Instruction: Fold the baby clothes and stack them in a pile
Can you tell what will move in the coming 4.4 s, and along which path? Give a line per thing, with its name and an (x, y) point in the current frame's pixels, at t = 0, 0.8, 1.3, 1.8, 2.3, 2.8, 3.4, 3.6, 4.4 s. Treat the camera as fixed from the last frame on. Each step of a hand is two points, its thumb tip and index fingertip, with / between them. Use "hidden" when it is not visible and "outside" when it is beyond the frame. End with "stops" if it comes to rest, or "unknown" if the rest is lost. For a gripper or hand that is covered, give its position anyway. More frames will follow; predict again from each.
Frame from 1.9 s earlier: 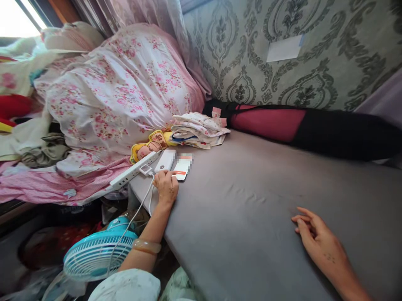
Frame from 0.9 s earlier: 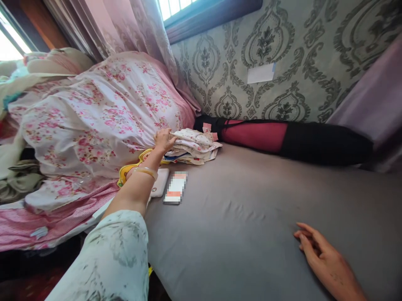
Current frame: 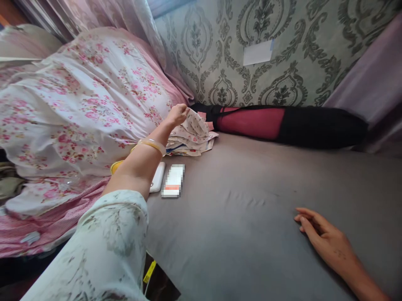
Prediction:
white patterned baby shirt: (195, 125) (275, 164) (291, 175) (344, 219) (326, 225) (338, 232) (348, 230) (354, 221) outside
left hand: (189, 110)/(186, 115) (277, 128)/(280, 120) (292, 143)/(293, 125) (294, 160)/(286, 164) (284, 177)/(277, 177) (295, 197)/(283, 195) (284, 174)/(269, 167) (289, 157)/(270, 151) (303, 118)/(288, 120)
right hand: (301, 218)/(297, 211) (295, 208)/(294, 200) (306, 187)/(301, 186) outside/(381, 196) (370, 201)/(357, 211) (382, 205)/(363, 212) outside outside outside

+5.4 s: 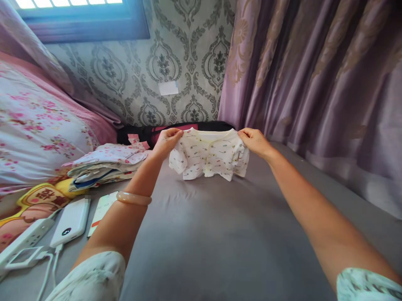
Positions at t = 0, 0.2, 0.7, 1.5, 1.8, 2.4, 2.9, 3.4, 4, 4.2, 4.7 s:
white patterned baby shirt: (209, 156) (209, 157) (207, 188) (205, 201) (204, 192) (205, 189) (204, 188) (206, 186) (201, 184) stops
left hand: (187, 132)/(185, 136) (183, 133)/(184, 136) (172, 139)/(171, 145) (187, 168)/(187, 170) (188, 162)/(187, 163) (191, 161)/(188, 164) (190, 161)/(188, 159) (222, 168)/(225, 167) (228, 170)/(228, 166) (231, 172)/(229, 166) (233, 174)/(229, 166)
right hand: (235, 132)/(235, 137) (238, 132)/(235, 136) (239, 138)/(239, 146) (223, 169)/(224, 171) (220, 163)/(222, 165) (218, 161)/(219, 162) (225, 158)/(224, 158) (253, 182)/(257, 185) unknown

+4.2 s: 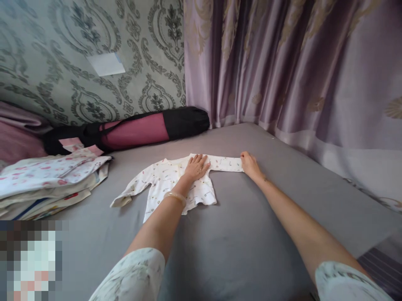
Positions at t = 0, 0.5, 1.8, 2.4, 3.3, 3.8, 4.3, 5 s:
left hand: (209, 164)/(206, 157) (211, 166)/(206, 157) (150, 181)/(148, 176) (119, 195)/(120, 196) (111, 189)/(109, 190) (112, 186)/(101, 185) (141, 206)/(138, 213) (148, 208)/(143, 207)
right hand: (242, 157)/(239, 157) (226, 158)/(224, 157) (182, 163)/(189, 155) (154, 170)/(153, 167) (149, 174)/(152, 165) (146, 173)/(150, 165) (209, 180)/(212, 186) (212, 187)/(212, 183)

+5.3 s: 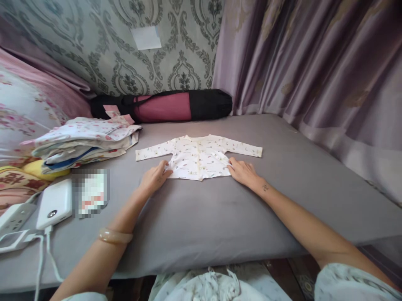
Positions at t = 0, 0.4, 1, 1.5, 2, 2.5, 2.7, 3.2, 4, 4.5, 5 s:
left hand: (170, 171)/(169, 166) (195, 172)/(196, 172) (220, 157)/(221, 154) (230, 167)/(226, 155) (230, 161)/(224, 151) (230, 163)/(227, 153) (231, 163)/(228, 154) (223, 148)/(224, 141) (230, 153)/(225, 137) (222, 146)/(214, 132) (189, 137)/(189, 139)
right hand: (230, 166)/(230, 164) (209, 178)/(206, 166) (230, 151)/(225, 152) (231, 149)/(226, 150) (252, 148)/(254, 148) (254, 137)/(255, 137) (255, 129)/(255, 130) (259, 124)/(257, 130) (250, 119)/(248, 122) (241, 120)/(239, 123) (208, 128)/(203, 132)

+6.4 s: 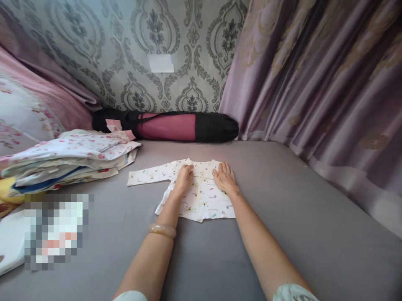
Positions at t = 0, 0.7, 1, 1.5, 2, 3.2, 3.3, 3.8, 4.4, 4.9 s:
left hand: (190, 173)/(195, 167) (191, 172)/(189, 168) (182, 169)/(180, 165) (170, 167)/(171, 166) unknown
right hand: (214, 170)/(220, 164) (209, 170)/(218, 163) (209, 166)/(216, 160) (204, 168)/(209, 160) (190, 172)/(193, 164) (169, 179)/(174, 163) (168, 181)/(173, 162) (185, 159)/(185, 157) (205, 161)/(197, 164) (209, 169)/(207, 158)

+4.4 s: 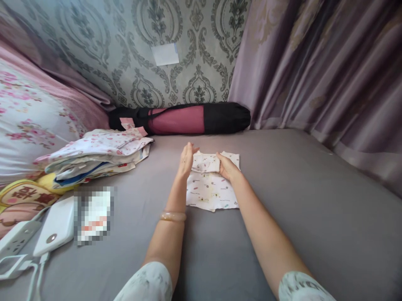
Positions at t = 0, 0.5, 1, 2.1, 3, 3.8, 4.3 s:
left hand: (191, 144)/(196, 145) (192, 167)/(193, 155) (195, 161)/(196, 153) (206, 162)/(201, 154) (209, 169)/(210, 160) (199, 196)/(200, 182) (178, 206)/(184, 202)
right hand: (215, 153)/(208, 157) (220, 161)/(218, 150) (218, 162)/(216, 151) (215, 162)/(216, 155) (215, 168)/(213, 159) (221, 198)/(217, 184) (252, 210)/(243, 208)

